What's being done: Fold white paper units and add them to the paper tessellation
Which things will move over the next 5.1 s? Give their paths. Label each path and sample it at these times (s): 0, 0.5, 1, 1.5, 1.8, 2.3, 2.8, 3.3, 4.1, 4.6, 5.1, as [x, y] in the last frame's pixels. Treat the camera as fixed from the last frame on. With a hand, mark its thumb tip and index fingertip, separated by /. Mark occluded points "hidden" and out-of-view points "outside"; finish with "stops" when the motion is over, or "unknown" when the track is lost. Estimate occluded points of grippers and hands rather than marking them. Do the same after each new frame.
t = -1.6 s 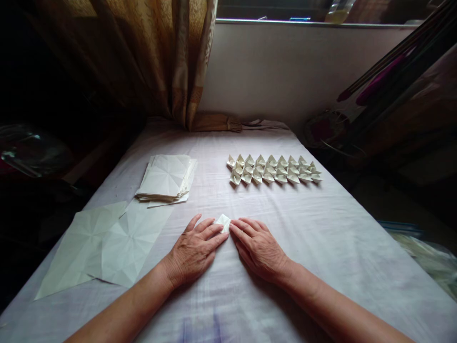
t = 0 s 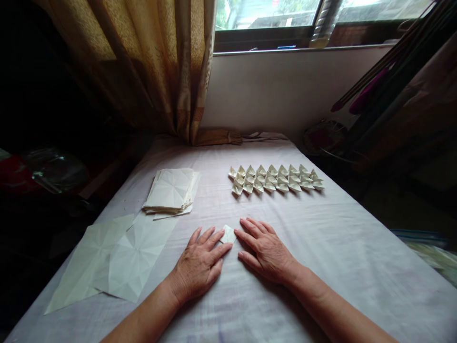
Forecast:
left hand: [216, 259]/[232, 245] [215, 258]/[232, 244] [217, 260]/[232, 245] [209, 255]/[222, 241] [216, 249]/[225, 238] [224, 239]/[231, 229] [218, 256]/[228, 243] [228, 243]/[229, 240] [223, 236]/[223, 238] [220, 233]/[217, 237] [220, 232]/[217, 235]
right hand: [239, 253]/[234, 232] [238, 256]/[228, 243] [237, 254]/[228, 241] [237, 253]/[227, 242] [237, 252]/[227, 241] [237, 253]/[227, 241] [237, 251]/[227, 241] [240, 246]/[232, 239] [233, 234]/[233, 238] [234, 229]/[236, 235] [234, 227]/[237, 232]

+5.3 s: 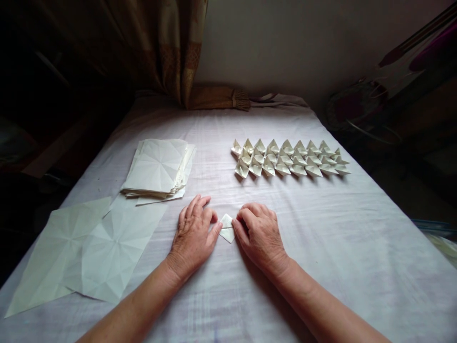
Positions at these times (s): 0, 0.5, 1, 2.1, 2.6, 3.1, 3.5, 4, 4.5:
small folded white paper unit: [227, 228] [227, 226] [228, 228] [229, 229] [230, 228] [233, 214] [224, 232] [224, 243] [224, 240]
left hand: [218, 223]/[215, 222] [220, 222]/[223, 216] [219, 223]/[227, 215] [223, 220]/[226, 216] [225, 227]/[227, 218] [238, 224]/[228, 219] [214, 233]/[216, 237] [216, 250]/[214, 250] [216, 238]/[212, 241]
right hand: [236, 218]/[238, 223] [230, 220]/[233, 216] [236, 221]/[240, 214] [239, 222]/[240, 217] [241, 219]/[238, 215] [239, 224]/[235, 223] [235, 231]/[230, 233] [233, 250]/[230, 249] [235, 240]/[237, 246]

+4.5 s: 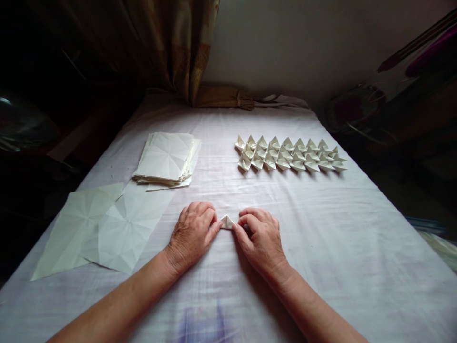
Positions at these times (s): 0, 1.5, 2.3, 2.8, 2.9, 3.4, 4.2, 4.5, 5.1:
left hand: [219, 221]/[215, 224] [208, 227]/[212, 231] [211, 230]/[213, 232] [211, 229]/[214, 231] [212, 229]/[214, 232] [214, 232]/[213, 234] [216, 225]/[219, 220] [217, 225]/[226, 217] [219, 229]/[225, 216]
right hand: [236, 223]/[238, 229] [236, 222]/[233, 223] [233, 230]/[232, 231] [232, 229]/[231, 230] [233, 229]/[231, 231] [230, 225]/[231, 230] [229, 219]/[234, 222] [235, 218]/[235, 220] [232, 225]/[227, 221]

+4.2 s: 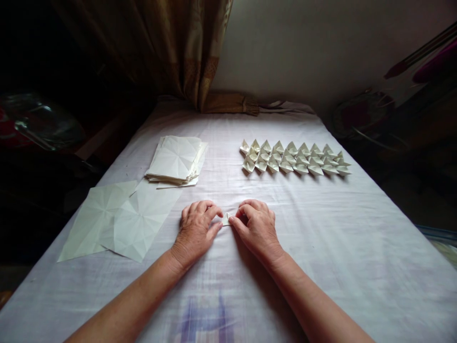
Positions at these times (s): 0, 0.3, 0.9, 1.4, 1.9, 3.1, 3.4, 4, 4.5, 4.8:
small folded white paper unit: [226, 219] [230, 220] [230, 219] [229, 216] [231, 213] [227, 209] [229, 208] [232, 212] stops
left hand: [220, 222]/[223, 217] [221, 222]/[230, 215] [223, 226]/[228, 214] [227, 218]/[229, 216] [236, 213]/[234, 218] [232, 209]/[226, 213] [232, 211]/[230, 219] [233, 218]/[234, 223] [234, 219]/[235, 226] [230, 221]/[229, 230]
right hand: [233, 217]/[237, 221] [238, 217]/[238, 219] [235, 223]/[231, 219] [235, 215]/[233, 218] [234, 211]/[235, 218] [239, 210]/[236, 218] [242, 207]/[240, 218] [239, 210]/[238, 217] [239, 209]/[238, 216] [241, 209]/[236, 212]

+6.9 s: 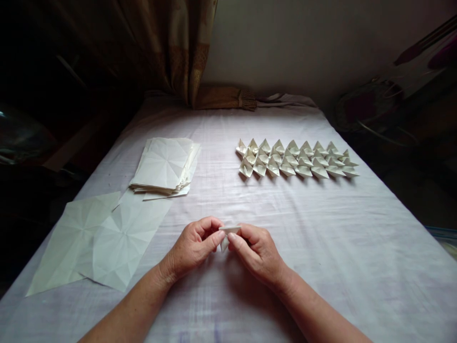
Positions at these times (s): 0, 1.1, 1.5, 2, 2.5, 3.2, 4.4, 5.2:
small folded white paper unit: [226, 235] [226, 225] [226, 225] [225, 225] [226, 223] [225, 224] [225, 226] [227, 232]
left hand: [229, 234]/[224, 238] [225, 229]/[219, 220] [227, 234]/[228, 222] [229, 236]/[230, 221] [221, 235]/[229, 220] [223, 227]/[222, 217] [228, 231]/[228, 228] [230, 237]/[232, 238]
right hand: [230, 234]/[232, 251] [232, 229]/[232, 240] [230, 230]/[228, 226] [229, 230]/[228, 226] [233, 230]/[227, 223] [241, 231]/[225, 222] [236, 227]/[231, 229] [234, 230]/[234, 238]

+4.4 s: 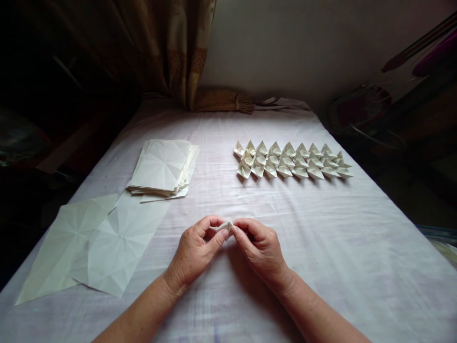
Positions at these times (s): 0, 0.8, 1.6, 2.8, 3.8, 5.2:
small folded white paper unit: [224, 228] [226, 234] [227, 231] [235, 221] stops
left hand: [227, 233]/[227, 229] [229, 238]/[231, 240] [233, 241]/[230, 237] [228, 244]/[240, 227] [221, 242]/[235, 228] [223, 242]/[235, 229]
right hand: [235, 228]/[230, 231] [233, 231]/[233, 240] [236, 225]/[233, 233] [242, 219]/[240, 224] [245, 225]/[242, 227] [241, 227]/[244, 228]

